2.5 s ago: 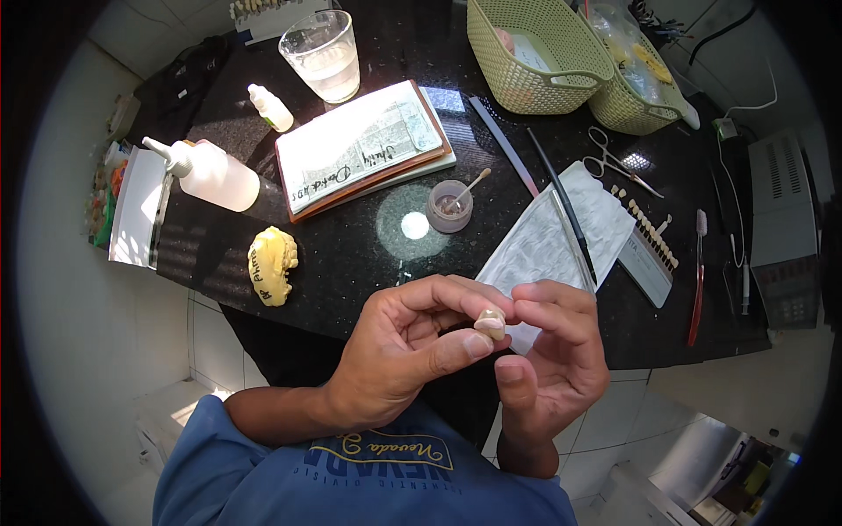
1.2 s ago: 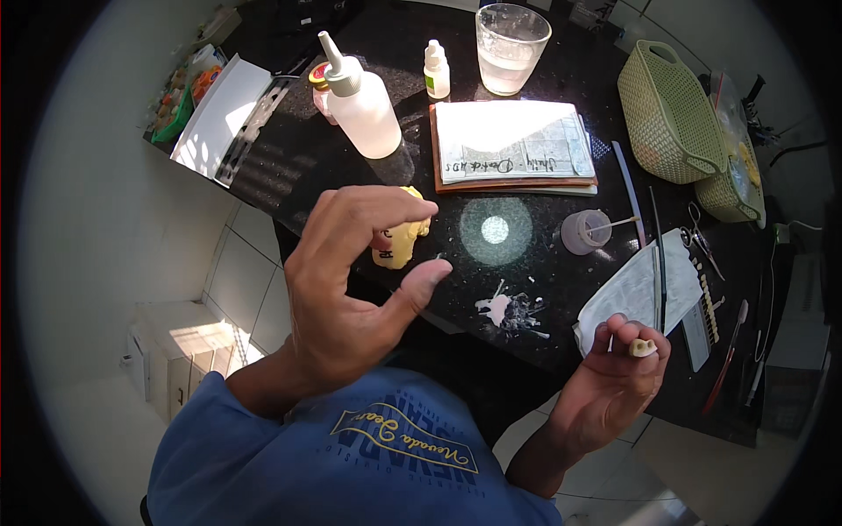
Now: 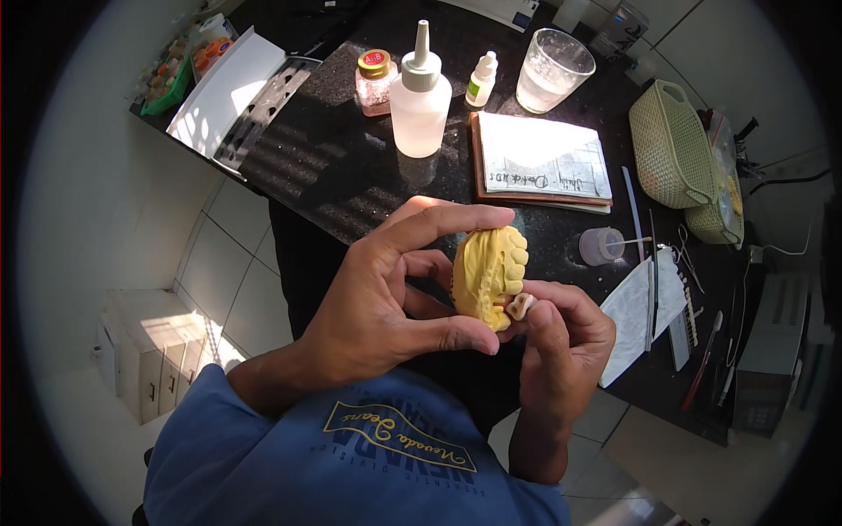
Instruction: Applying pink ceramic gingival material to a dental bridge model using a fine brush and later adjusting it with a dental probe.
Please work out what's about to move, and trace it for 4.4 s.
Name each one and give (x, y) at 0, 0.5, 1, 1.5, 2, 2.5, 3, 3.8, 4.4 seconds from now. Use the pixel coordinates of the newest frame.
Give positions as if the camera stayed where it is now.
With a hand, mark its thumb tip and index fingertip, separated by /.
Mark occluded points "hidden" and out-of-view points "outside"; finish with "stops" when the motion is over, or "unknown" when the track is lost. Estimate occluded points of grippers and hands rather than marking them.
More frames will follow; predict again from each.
small white and pink dental bridge: (520, 306) (519, 308) (518, 310) (512, 311) (509, 313) (510, 320) (515, 324) (588, 305) (585, 266)
yellow dental cast model: (488, 276) (490, 280) (491, 283) (490, 285) (488, 286) (491, 292) (499, 297) (561, 292) (572, 265)
right hand: (533, 306)/(524, 282) (528, 309)/(520, 282) (524, 312)/(521, 288) (524, 314)/(529, 301) (525, 314)/(525, 299) (516, 320)/(521, 316) (534, 327)/(537, 318) (565, 330)/(594, 301) (663, 330)/(672, 320)

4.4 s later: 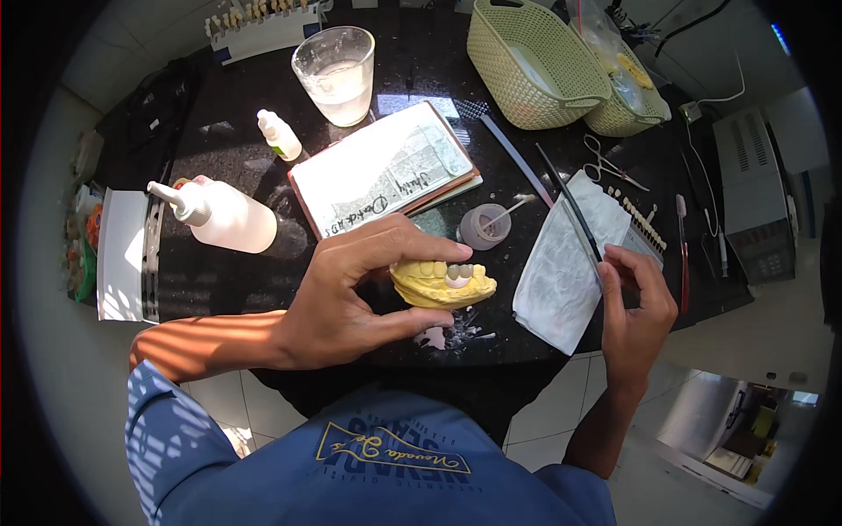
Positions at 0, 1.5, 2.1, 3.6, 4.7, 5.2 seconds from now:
small white and pink dental bridge: (459, 275) (441, 284) (438, 289) (435, 294) stops
yellow dental cast model: (441, 284) (420, 292) (411, 300) (403, 304) stops
metal-handled carving knife: (587, 252) (541, 361) (508, 358) (503, 387) (525, 367) (514, 376)
left hand: (446, 323)/(464, 253) (430, 331)/(436, 267) (429, 333)/(427, 273) (423, 339)/(419, 283) (424, 341)/(423, 277) (423, 340)/(424, 284)
right hand: (609, 267)/(615, 252) (511, 361)/(519, 319) (462, 331)/(486, 308) (456, 327)/(469, 319) (479, 338)/(487, 311) (467, 336)/(471, 316)

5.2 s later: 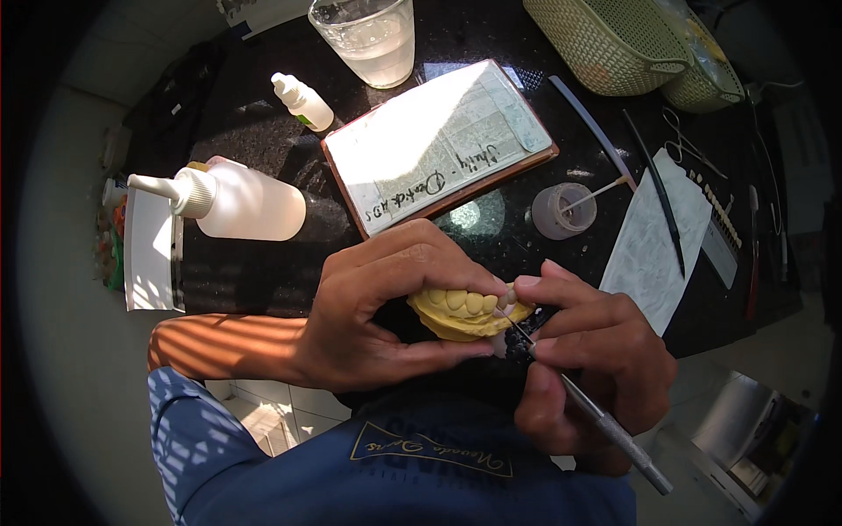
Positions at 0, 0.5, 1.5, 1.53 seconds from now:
left hand: (484, 350)/(490, 286) (486, 350)/(489, 287) (488, 360)/(513, 291) (487, 360)/(514, 291)
right hand: (541, 358)/(551, 336) (538, 358)/(553, 336) (549, 390)/(583, 361) (547, 390)/(581, 360)

